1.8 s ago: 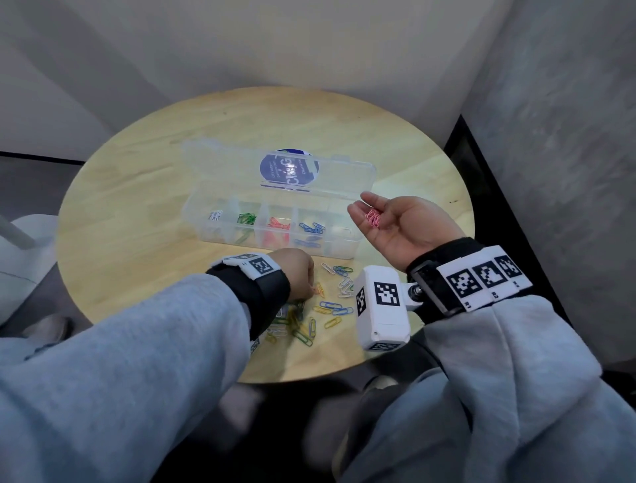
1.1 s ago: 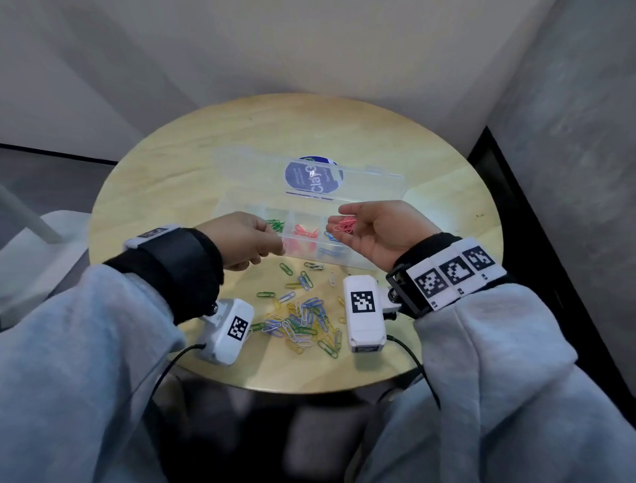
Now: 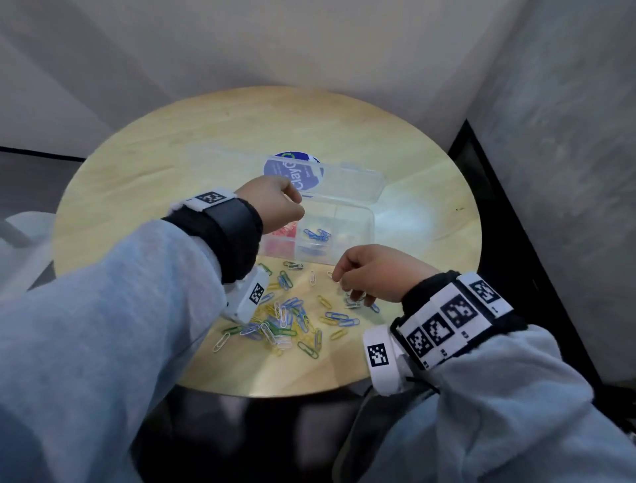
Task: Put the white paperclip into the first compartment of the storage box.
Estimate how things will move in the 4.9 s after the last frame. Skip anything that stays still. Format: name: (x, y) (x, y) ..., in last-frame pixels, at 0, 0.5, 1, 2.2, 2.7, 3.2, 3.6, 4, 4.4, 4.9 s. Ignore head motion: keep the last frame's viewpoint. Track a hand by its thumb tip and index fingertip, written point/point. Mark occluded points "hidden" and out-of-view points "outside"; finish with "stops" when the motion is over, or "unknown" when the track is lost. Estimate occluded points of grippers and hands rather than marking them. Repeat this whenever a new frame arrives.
left hand: (301, 208)/(304, 200) (267, 270)/(278, 265) (274, 304)/(294, 303) (282, 319)/(283, 311) (278, 298)/(277, 296) (263, 248)/(281, 238) (276, 259)/(272, 266) (285, 269)/(294, 254) (290, 274)/(298, 271) (289, 281)/(285, 277)
right hand: (344, 279)/(335, 283) (350, 287)/(339, 287) (373, 298)/(359, 288) (362, 308)/(358, 306) (344, 300)/(344, 300) (341, 276)/(330, 274) (337, 273)/(355, 283) (345, 288)/(330, 278) (335, 286)/(328, 282) (329, 305)/(333, 308)

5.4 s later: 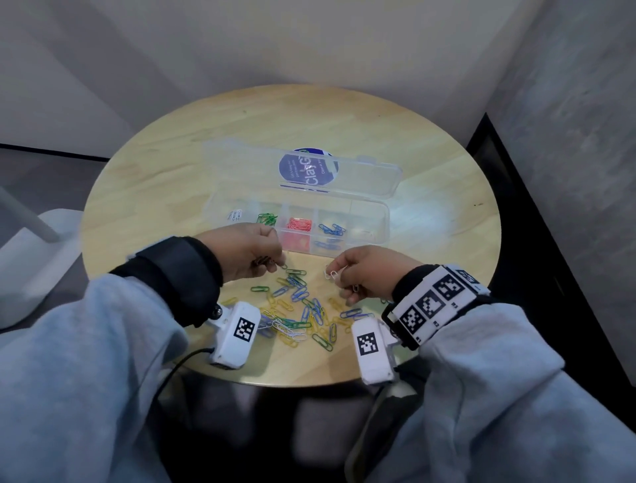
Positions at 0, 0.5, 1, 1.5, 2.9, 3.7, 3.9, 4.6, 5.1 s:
bunch of white paperclips: (262, 261) (248, 266) hidden hidden hidden (231, 278) (230, 278) (230, 283) (230, 287)
left hand: (286, 263)/(271, 250) (270, 256)/(270, 261) (271, 324)/(283, 312) (280, 331)/(281, 324) (241, 335)/(233, 325) (251, 276)/(241, 265) (247, 267)/(251, 261) (268, 325)/(265, 317) (248, 288)/(239, 277)
right hand: (341, 283)/(334, 280) (319, 271)/(340, 274) (341, 270)/(327, 270) (332, 290)/(345, 287) (306, 338)/(300, 329) (307, 330)/(295, 324) (306, 331)/(300, 317) (308, 324)/(315, 321) (310, 298)/(318, 287)

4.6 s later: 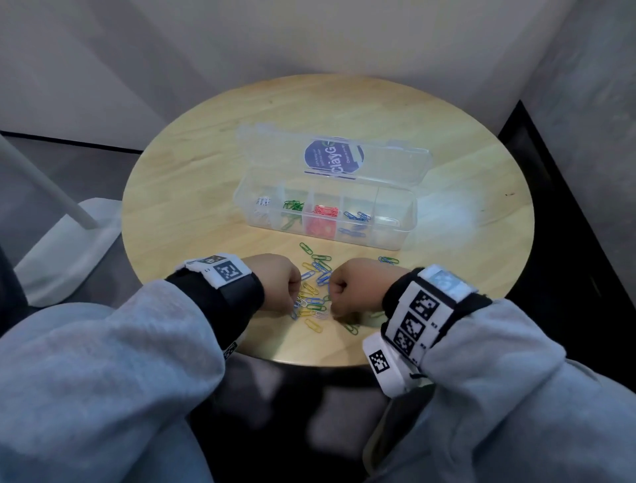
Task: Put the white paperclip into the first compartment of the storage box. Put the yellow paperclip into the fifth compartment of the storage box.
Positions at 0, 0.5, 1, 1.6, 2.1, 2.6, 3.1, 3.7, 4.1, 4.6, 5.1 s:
bunch of white paperclips: (261, 264) (261, 267) (268, 261) hidden hidden hidden (237, 217) (230, 178) (243, 178) (261, 201) (261, 201)
bunch of white paperclips: hidden hidden (354, 273) hidden hidden hidden (354, 246) (283, 184) hidden hidden hidden
left hand: (295, 307)/(292, 299) (278, 269)/(270, 258) (290, 250)/(296, 255) (292, 300)/(305, 295) (294, 305)/(305, 301) (301, 261)/(294, 249) (250, 203)/(257, 193) (216, 175)/(235, 156) (226, 187)/(245, 156) (248, 173)/(268, 150) (260, 270)/(260, 266)
right hand: (333, 307)/(341, 304) (336, 282)/(345, 270) (343, 258)/(336, 267) (329, 316)/(331, 309) (339, 322)/(334, 320) (351, 266)/(359, 261) (344, 242)/(334, 240) (285, 188)/(266, 173) (264, 171)/(257, 166) (320, 222)/(305, 214) (316, 279)/(316, 271)

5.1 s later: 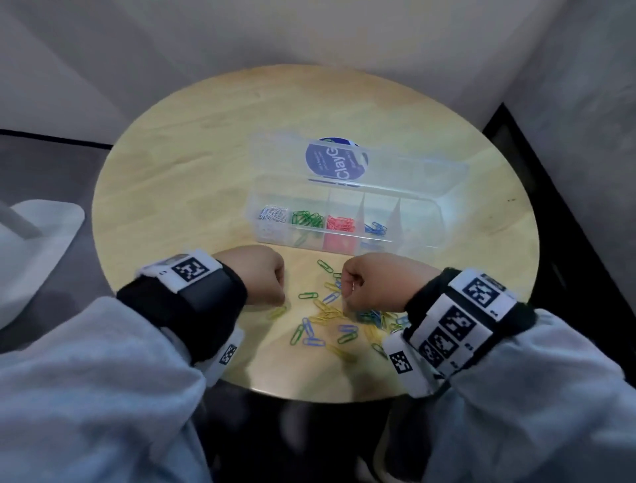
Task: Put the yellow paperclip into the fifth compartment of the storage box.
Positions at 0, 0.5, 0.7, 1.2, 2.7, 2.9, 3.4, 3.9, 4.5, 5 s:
left hand: (281, 297)/(280, 292) (273, 310)/(272, 307) (273, 301)/(273, 302) (293, 287)/(309, 279) (323, 334)/(324, 325) (322, 340)/(321, 334) (341, 321)/(337, 304) (352, 291)/(337, 278) (343, 355)/(348, 344) (342, 348)/(343, 348)
right hand: (348, 304)/(345, 294) (316, 322)/(329, 301) (321, 310)/(323, 300) (344, 303)/(342, 301) (400, 307)/(417, 304) (399, 307)/(418, 307) (400, 308)/(416, 307) (393, 318)/(403, 306) (382, 321)/(393, 317) (392, 310)/(405, 308)

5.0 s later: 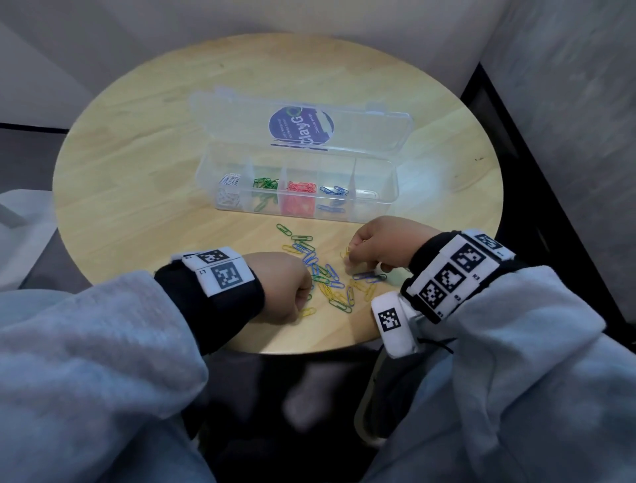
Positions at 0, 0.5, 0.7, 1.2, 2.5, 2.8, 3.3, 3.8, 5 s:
left hand: (296, 304)/(298, 305) (297, 251)/(289, 235) (297, 241)/(295, 227) (305, 300)/(310, 298) (320, 287)/(337, 287) (318, 292)/(320, 285) (311, 292)/(313, 286) (308, 290)/(301, 287) (293, 271)/(298, 270)
right hand: (345, 266)/(355, 263) (349, 245)/(343, 244) (353, 237)/(349, 240) (356, 276)/(375, 265) (353, 286)/(338, 273) (357, 284)/(349, 283) (362, 281)/(359, 287) (363, 283)/(365, 283) (367, 282)/(366, 288)

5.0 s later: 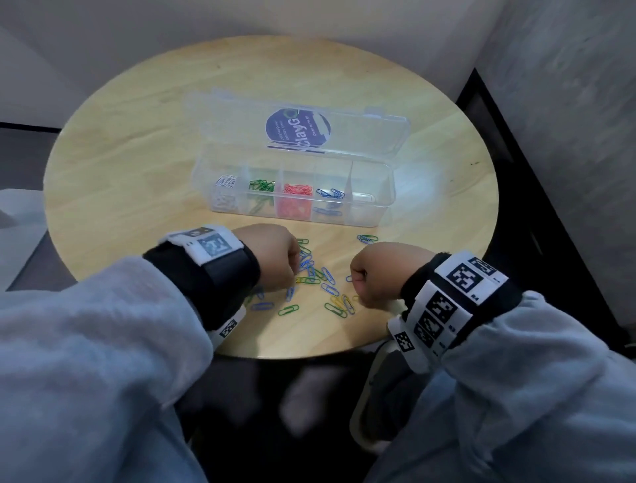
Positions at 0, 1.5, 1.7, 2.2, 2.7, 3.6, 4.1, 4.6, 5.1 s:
bunch of yellow paperclips: hidden hidden hidden hidden hidden (268, 233) (266, 231) (283, 245) hidden
linked blue and yellow paperclips: hidden hidden hidden hidden hidden hidden hidden (343, 252) (335, 231)
left hand: (290, 274)/(294, 273) (285, 248)/(291, 244) (281, 249)/(287, 247) (270, 258)/(270, 255) (285, 245)/(270, 239) (282, 231)/(300, 233) (281, 225)/(295, 228) (303, 245)/(309, 246) (333, 244)/(337, 250)
right hand: (364, 286)/(362, 291) (350, 301)/(354, 300) (350, 287)/(351, 291) (353, 292)/(357, 293) (347, 296)/(356, 292) (355, 279)/(362, 280) (355, 282)/(359, 280) (343, 255)/(350, 253) (332, 239)/(346, 235)

